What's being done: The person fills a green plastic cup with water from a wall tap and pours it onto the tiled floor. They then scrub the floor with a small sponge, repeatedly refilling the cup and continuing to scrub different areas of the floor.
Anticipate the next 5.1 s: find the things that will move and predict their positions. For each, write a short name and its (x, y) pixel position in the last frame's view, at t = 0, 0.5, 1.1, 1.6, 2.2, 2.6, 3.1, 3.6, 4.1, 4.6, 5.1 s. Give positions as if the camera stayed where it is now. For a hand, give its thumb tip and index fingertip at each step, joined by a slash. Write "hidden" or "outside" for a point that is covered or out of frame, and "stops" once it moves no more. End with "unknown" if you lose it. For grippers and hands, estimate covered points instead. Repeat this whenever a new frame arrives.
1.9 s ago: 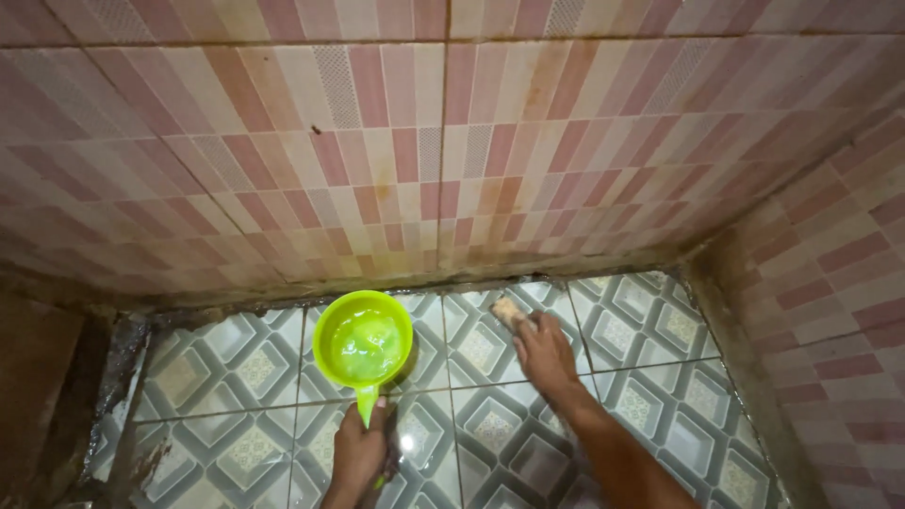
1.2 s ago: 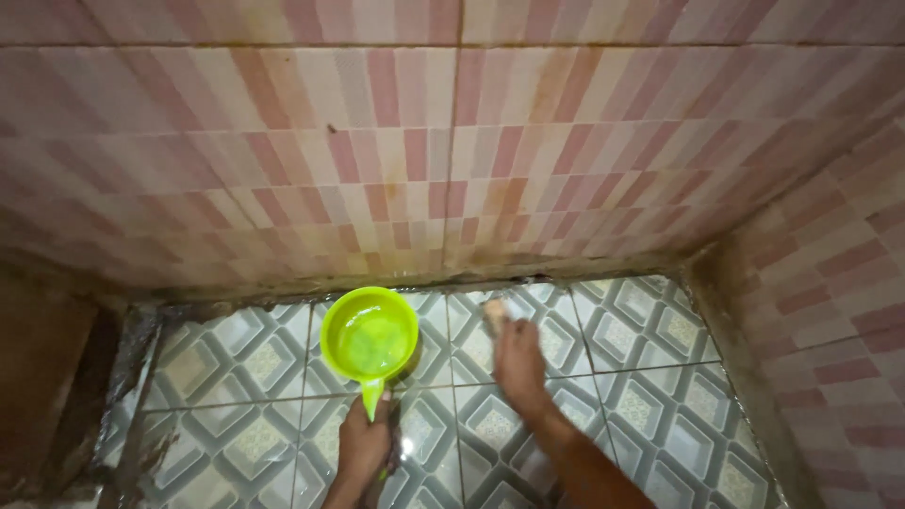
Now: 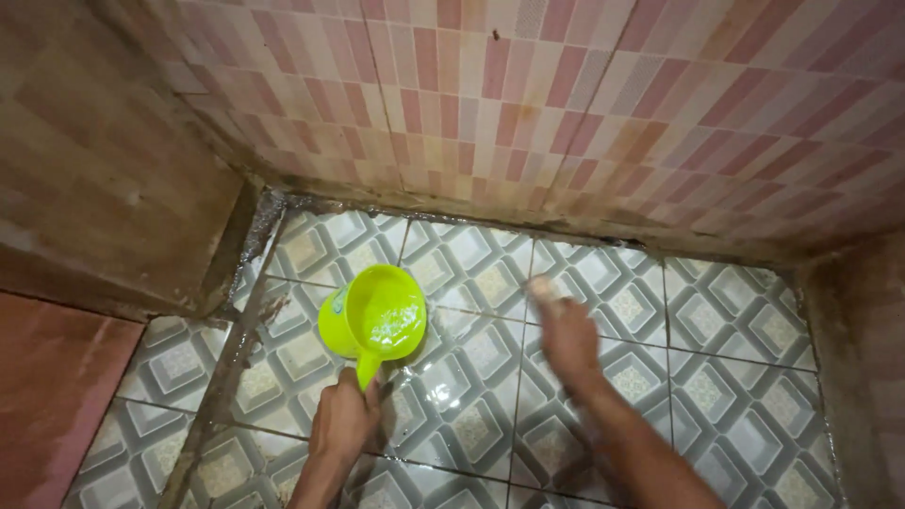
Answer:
green plastic dipper cup: (379, 314) (378, 303) (351, 304) (332, 319) (311, 321) (313, 322) (312, 323) (312, 322) (293, 363) outside outside
small beige scrubbing sponge: (543, 293) (433, 339) (423, 321) (540, 263) (426, 379) (483, 301) (417, 372) (461, 317) (465, 282) (297, 482) (340, 346)
left hand: (376, 378)/(358, 384) (374, 366)/(362, 376) (352, 364)/(348, 379) (333, 379)/(334, 397) (315, 377)/(318, 402) (324, 377)/(322, 403) (322, 379)/(331, 398) (325, 373)/(332, 399) (305, 430)/(313, 457) outside outside
right hand: (543, 312)/(545, 313) (458, 360)/(426, 335) (437, 338)/(430, 334) (536, 285)/(541, 276) (429, 384)/(425, 380) (483, 312)/(484, 332) (451, 398)/(422, 381) (477, 349)/(461, 329) (476, 310)/(473, 291) (317, 490)/(310, 484) (360, 380)/(344, 355)

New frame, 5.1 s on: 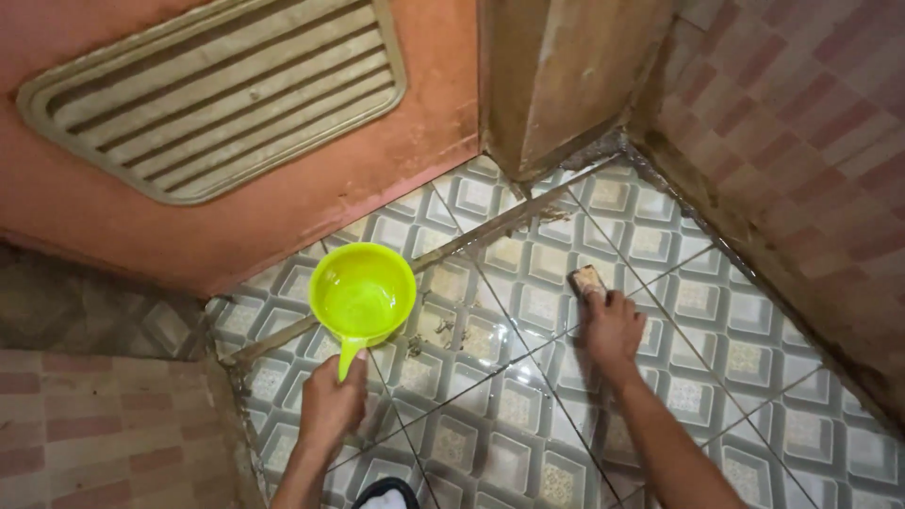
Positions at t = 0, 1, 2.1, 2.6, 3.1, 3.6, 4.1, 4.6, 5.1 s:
green plastic dipper cup: (362, 291) (391, 293) (383, 292) (389, 290) (384, 291) (371, 290) (382, 297) (370, 302) (357, 289)
small beige scrubbing sponge: (588, 283) (423, 341) (426, 339) (434, 338) (463, 306) (474, 298) (472, 294) (434, 324) (408, 352)
left hand: (361, 353)/(363, 382) (384, 352)/(378, 353) (384, 351)/(371, 352) (390, 351)/(377, 354) (385, 353)/(373, 354) (373, 347)/(370, 356) (377, 353)/(374, 367) (362, 356)/(363, 379) (357, 344)/(359, 368)
right hand: (579, 318)/(584, 291) (427, 345)/(429, 334) (434, 343)/(433, 333) (443, 357)/(437, 340) (469, 320)/(468, 306) (478, 325)/(477, 312) (470, 321)/(469, 298) (438, 335)/(438, 325) (415, 376)/(406, 360)

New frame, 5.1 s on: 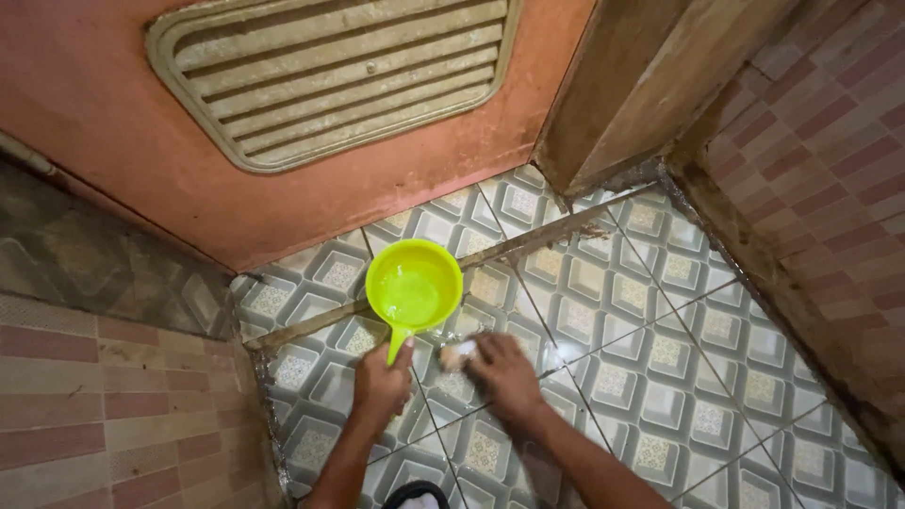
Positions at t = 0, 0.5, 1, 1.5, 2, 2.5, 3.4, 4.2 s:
green plastic dipper cup: (414, 284) (394, 264) (393, 263) (387, 260) (374, 257) stops
small beige scrubbing sponge: (457, 353) (444, 358) (520, 300) (538, 261) (466, 276) (408, 326) (449, 298) (518, 261)
left hand: (410, 341)/(409, 366) (394, 317)/(400, 344) (396, 316)/(403, 341) (386, 315)/(387, 340) (374, 309)/(378, 332) stops
right hand: (463, 379)/(454, 362) (459, 364)/(458, 361) (519, 307)/(524, 311) (536, 300)/(536, 276) (475, 279)/(469, 276) (420, 330)/(416, 314) (463, 300)/(456, 290) (522, 273)/(524, 262)

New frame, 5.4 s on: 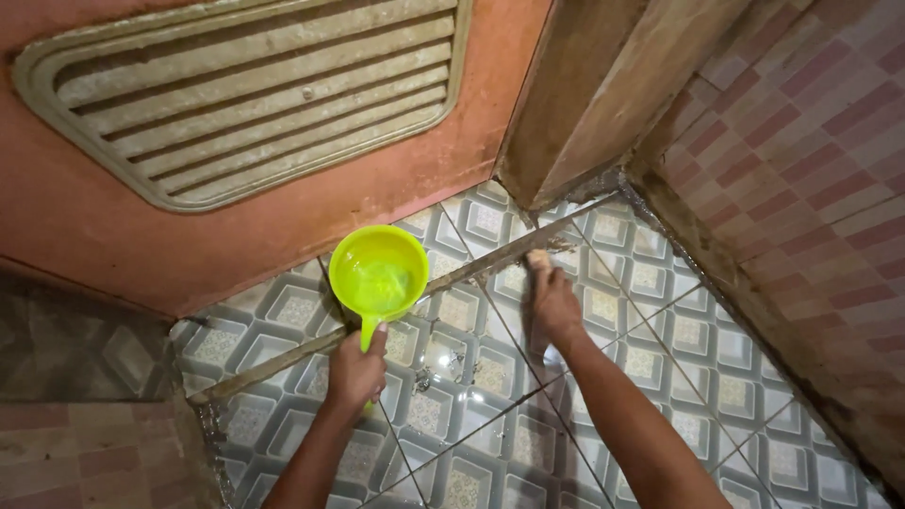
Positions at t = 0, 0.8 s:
small beige scrubbing sponge: (539, 263) (515, 273)

